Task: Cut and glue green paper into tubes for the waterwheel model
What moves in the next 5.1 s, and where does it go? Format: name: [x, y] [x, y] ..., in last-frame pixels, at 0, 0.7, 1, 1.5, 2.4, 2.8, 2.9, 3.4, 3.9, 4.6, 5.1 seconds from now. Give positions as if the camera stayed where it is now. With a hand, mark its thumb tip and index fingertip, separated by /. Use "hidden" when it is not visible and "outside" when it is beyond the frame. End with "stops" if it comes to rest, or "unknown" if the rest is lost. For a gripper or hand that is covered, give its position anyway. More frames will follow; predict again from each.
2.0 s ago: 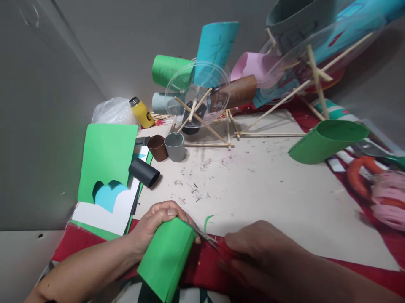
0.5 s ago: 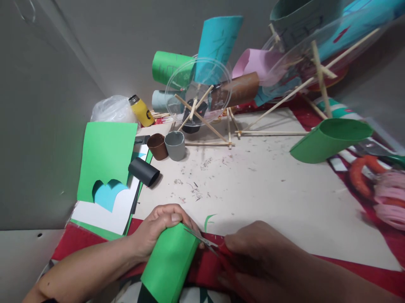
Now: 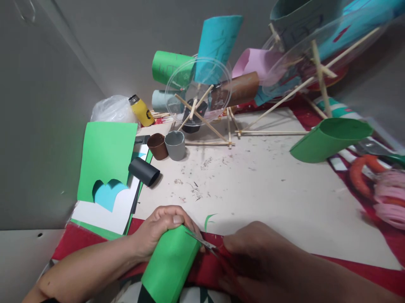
green paper tube: [170, 263] [171, 261] [171, 240] [173, 218] [150, 221] [153, 227] [153, 227] [160, 232] [164, 251] [172, 263] [173, 246]
small red-handled scissors: hidden [225, 231] [223, 233] [219, 251] [220, 232] [219, 238] [217, 238] [219, 234] [217, 237] [216, 241] [218, 237]
left hand: [184, 218]/[192, 231] [183, 218]/[196, 231] [175, 198]/[191, 202] [168, 189]/[186, 192] [161, 188]/[174, 193] [160, 185]/[177, 197] [159, 183]/[177, 196] [168, 192]/[184, 204] [170, 204]/[188, 215] [179, 207]/[196, 228] [171, 194]/[188, 209]

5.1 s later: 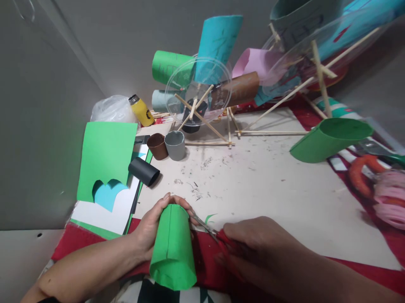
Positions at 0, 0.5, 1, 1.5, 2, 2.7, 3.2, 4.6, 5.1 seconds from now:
green paper tube: [173, 246] [188, 277] [170, 248] [172, 251] [173, 252] [171, 253] [172, 253] [163, 248] [174, 255]
left hand: [171, 194]/[188, 209] [188, 247]/[215, 257] [168, 201]/[194, 217] [170, 204]/[193, 224] [172, 206]/[194, 225] [166, 209]/[189, 222] [167, 208]/[191, 228] [164, 204]/[184, 220] [174, 211]/[190, 227]
right hand: [232, 252]/[244, 261] [224, 244]/[245, 258] [226, 249]/[246, 258] [226, 254]/[237, 261] [222, 254]/[233, 263] [233, 264]/[244, 271] [233, 267]/[241, 277] [230, 250]/[246, 258] [232, 267]/[241, 270]

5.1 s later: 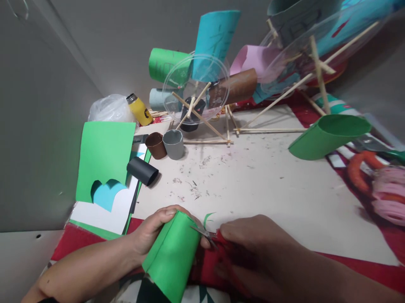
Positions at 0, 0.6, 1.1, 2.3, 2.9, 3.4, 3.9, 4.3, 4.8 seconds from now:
left hand: [172, 211]/[189, 226] [175, 211]/[192, 227] [175, 212]/[192, 227] [175, 214]/[195, 232] [178, 218]/[195, 232] [181, 219]/[196, 233] [179, 216]/[195, 229] stops
right hand: [231, 265]/[239, 268] [233, 262]/[242, 264] [230, 265]/[242, 265] [233, 271]/[244, 279] [234, 269]/[246, 274] [239, 275]/[247, 281] [234, 261]/[249, 265] [237, 260]/[245, 264] [238, 260]/[248, 265]

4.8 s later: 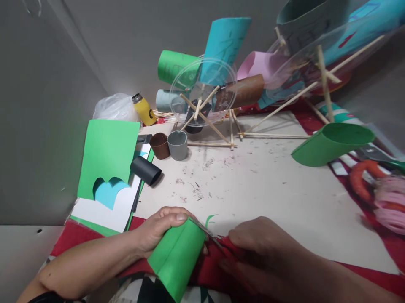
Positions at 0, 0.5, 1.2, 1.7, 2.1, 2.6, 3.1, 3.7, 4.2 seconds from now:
green paper tube: [177, 259] [178, 260] [171, 227] [195, 200] [198, 205] [202, 212] [190, 189] [184, 196] [197, 207]
small red-handled scissors: [219, 242] [218, 243] [222, 221] [231, 200] [234, 188] [226, 192] [237, 188] [230, 203] [230, 203]
left hand: [185, 218]/[199, 229] [189, 221]/[202, 234] [172, 190]/[192, 207] [172, 190]/[181, 186] unknown
right hand: [239, 262]/[250, 267] [234, 261]/[248, 266] [219, 230]/[240, 240] [228, 197]/[240, 205] [220, 188]/[227, 182] [226, 192]/[227, 181] [231, 190]/[232, 188] [227, 202]/[236, 210] [221, 237]/[225, 243]

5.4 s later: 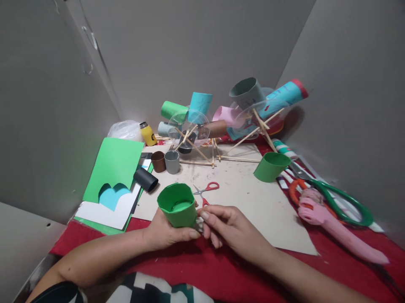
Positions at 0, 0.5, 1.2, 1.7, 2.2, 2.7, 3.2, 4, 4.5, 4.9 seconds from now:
green paper tube: [178, 207] [177, 211] [177, 210] [177, 212] [176, 208] [185, 212] [184, 205] [182, 202] stops
right hand: [198, 212]/[201, 231] [197, 220]/[200, 245] [196, 221]/[198, 246] [195, 225]/[199, 248] [196, 226]/[202, 249] [201, 232]/[205, 245] [201, 231]/[203, 245] [202, 228]/[203, 243] [202, 229]/[203, 242] [203, 225]/[200, 235]

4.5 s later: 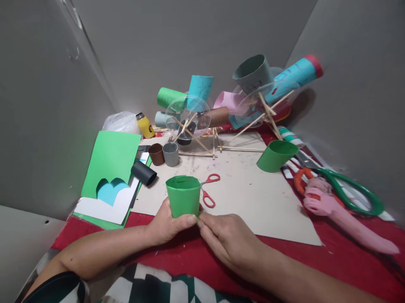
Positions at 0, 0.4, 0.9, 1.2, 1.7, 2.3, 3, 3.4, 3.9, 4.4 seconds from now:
green paper tube: [184, 197] [181, 196] [184, 198] [185, 200] [191, 210] [203, 212] [187, 242] [183, 243] [182, 239] [185, 248]
left hand: [196, 219]/[200, 209] [186, 209]/[198, 206] [192, 217]/[198, 211] [200, 226]/[203, 207] [200, 240]/[193, 195] [180, 210]/[182, 179] [179, 197]/[190, 210] [180, 196]/[193, 221] [179, 193]/[191, 216] [185, 196]/[202, 235]
right hand: [201, 223]/[202, 236] [202, 219]/[200, 229] [201, 221]/[201, 231] [202, 222]/[203, 235] [217, 204]/[209, 208] [221, 200]/[207, 201] [211, 210]/[198, 202] [199, 222]/[181, 212] [198, 224]/[180, 206] [197, 225]/[183, 225]

